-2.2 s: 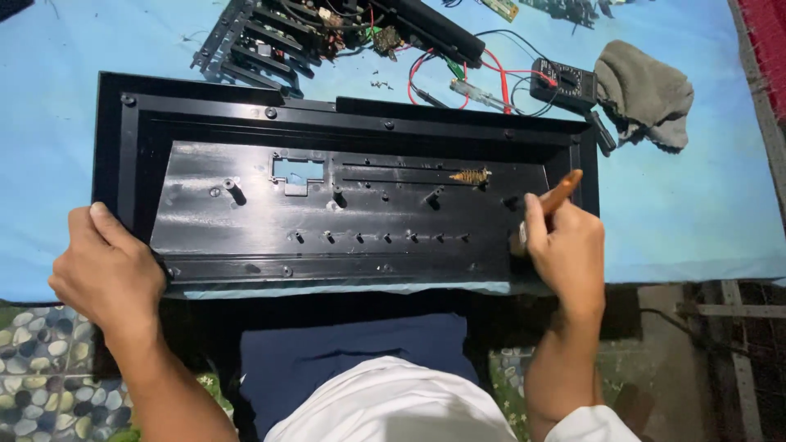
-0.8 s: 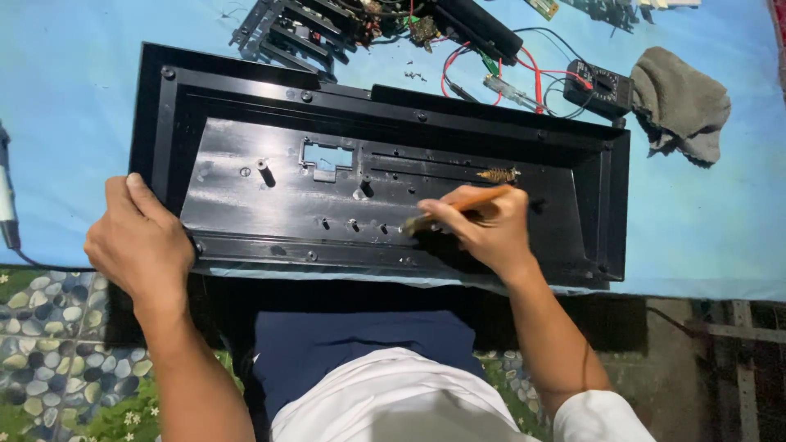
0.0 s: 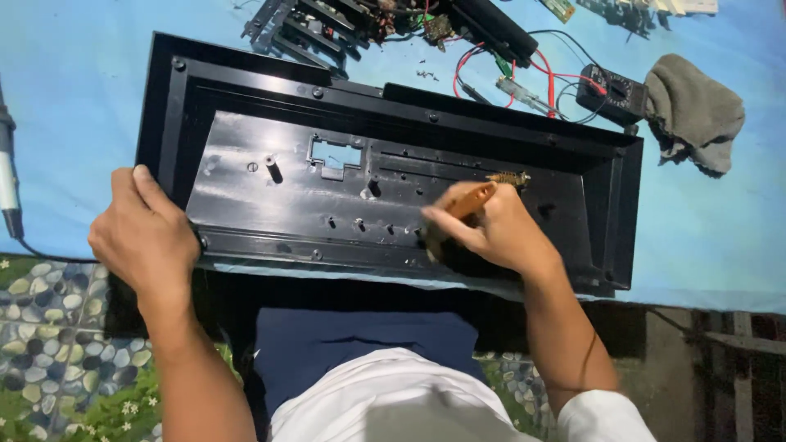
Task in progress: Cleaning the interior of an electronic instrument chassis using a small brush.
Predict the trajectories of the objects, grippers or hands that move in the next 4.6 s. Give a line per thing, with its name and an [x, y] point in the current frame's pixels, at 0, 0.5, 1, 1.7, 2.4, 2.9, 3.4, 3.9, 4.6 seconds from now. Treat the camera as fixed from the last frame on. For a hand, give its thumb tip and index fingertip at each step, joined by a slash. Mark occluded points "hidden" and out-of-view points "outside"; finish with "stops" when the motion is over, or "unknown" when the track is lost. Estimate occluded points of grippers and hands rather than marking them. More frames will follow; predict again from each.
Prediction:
small paintbrush with orange handle: [456, 215] [445, 198] [400, 184] [368, 210] [323, 192] [320, 175] [366, 122] [342, 121] [350, 114]
right hand: [428, 216]/[440, 221] [416, 203]/[422, 207] [385, 198]/[391, 184] [352, 231]/[362, 231] [308, 211]/[324, 214] [307, 198]/[313, 193] [339, 148]/[340, 140] [320, 130]/[324, 129] [329, 126]/[337, 127]

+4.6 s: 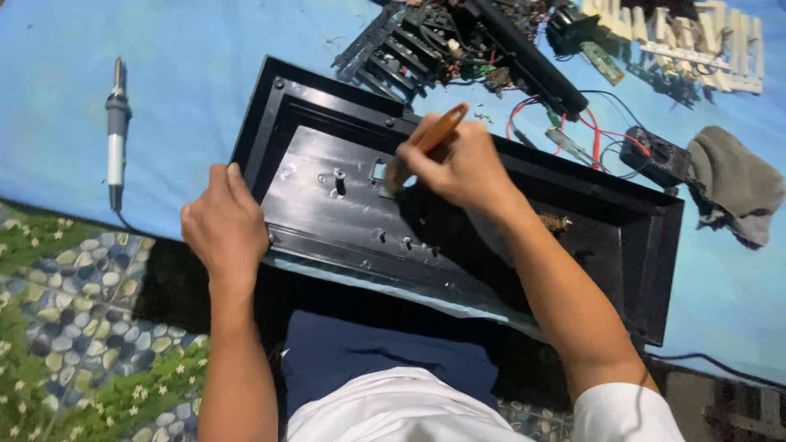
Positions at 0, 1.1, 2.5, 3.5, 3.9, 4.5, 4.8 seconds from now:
left hand: [232, 169]/[233, 186] [221, 169]/[223, 185] [212, 165]/[213, 185] [211, 167]/[213, 182] [209, 158]/[210, 178] [201, 157]/[204, 173] [200, 153]/[205, 172]

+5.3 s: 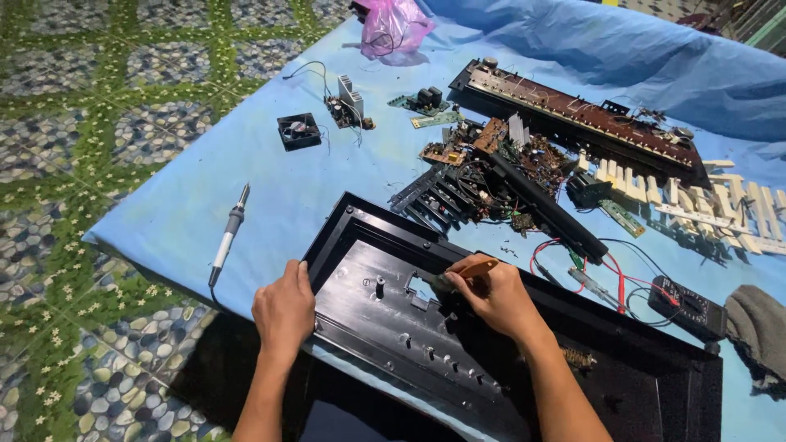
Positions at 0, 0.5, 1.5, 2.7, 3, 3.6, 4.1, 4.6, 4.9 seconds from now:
small paintbrush with orange handle: [467, 273] [455, 270] [448, 275] [442, 272] [457, 272] [468, 273] [478, 277] [477, 281] [475, 285]
left hand: [304, 265]/[301, 281] [303, 267]/[302, 281] [305, 264]/[304, 279] [301, 265]/[300, 279] [303, 267]/[298, 284] [307, 271]/[303, 286] [307, 273]/[303, 290] [309, 272]/[303, 288] [316, 276]/[308, 285]
right hand: [453, 275]/[453, 279] [447, 266]/[453, 281] [435, 280]/[440, 289] [425, 276]/[431, 282] [443, 273]/[447, 273] [456, 275]/[461, 282] [468, 279]/[469, 281] [460, 290]/[460, 285] [459, 289]/[458, 290]

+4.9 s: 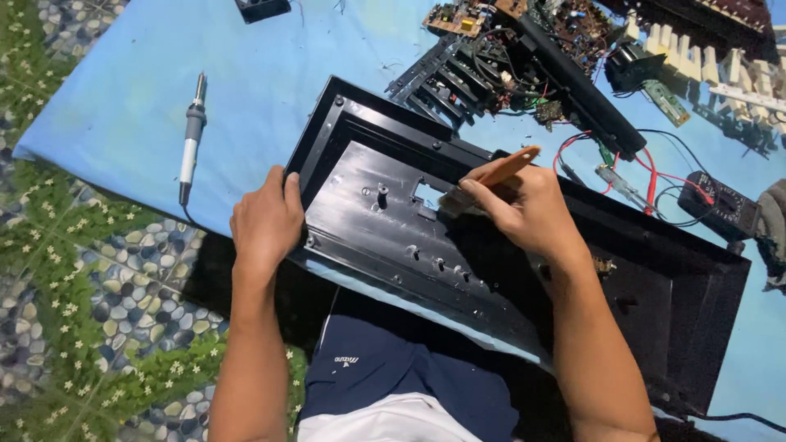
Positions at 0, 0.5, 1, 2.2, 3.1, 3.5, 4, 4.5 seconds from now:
small paintbrush with orange handle: [486, 179] [456, 187] [448, 183] [466, 169] [482, 165] [495, 165] [471, 187] [466, 185]
right hand: [467, 186]/[466, 187] [438, 197]/[452, 200] [425, 198]/[427, 196] [457, 163]/[457, 170] [479, 158]/[482, 165] [495, 158]/[490, 163] [468, 185]/[469, 188] [465, 184]/[463, 190]

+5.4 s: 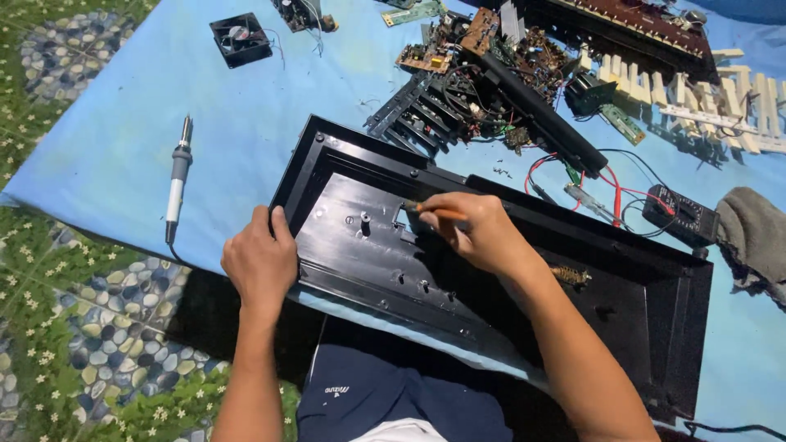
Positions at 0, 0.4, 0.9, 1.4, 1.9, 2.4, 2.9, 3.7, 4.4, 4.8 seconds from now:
small paintbrush with orange handle: [435, 211] [435, 212] [438, 201] [449, 204] [450, 215] [465, 202] [458, 202] [526, 223] [542, 221] [520, 239]
left hand: [276, 210]/[271, 230] [274, 210]/[270, 232] [274, 211]/[271, 233] [274, 211]/[272, 234] [276, 211]/[271, 233] [280, 211]/[274, 231] [280, 211]/[275, 231] [287, 215]/[280, 234] [284, 218]/[281, 242] [290, 222]/[280, 240]
right hand: [426, 217]/[426, 216] [430, 214]/[431, 220] [433, 202]/[428, 203] [442, 206]/[440, 210] [443, 220]/[448, 224] [458, 206]/[464, 220] [442, 195]/[459, 218] [522, 237]/[521, 229] [530, 213]/[534, 236] [515, 236]/[513, 239]

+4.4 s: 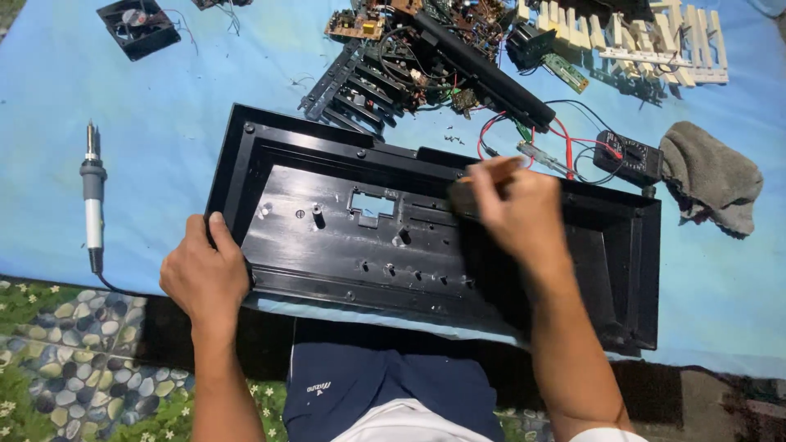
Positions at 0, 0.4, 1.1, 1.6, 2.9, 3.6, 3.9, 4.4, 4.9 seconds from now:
small paintbrush with orange handle: [488, 179] [468, 201] [640, 218] [625, 239] [647, 294] [571, 301] [563, 302] [601, 293] [570, 301]
right hand: [475, 173]/[481, 195] [462, 199]/[461, 201] [635, 206]/[641, 225] [622, 237]/[616, 233] [629, 282]/[630, 306] [546, 287]/[558, 302] [536, 282]/[574, 313] [587, 274]/[589, 303] [566, 276]/[565, 307]

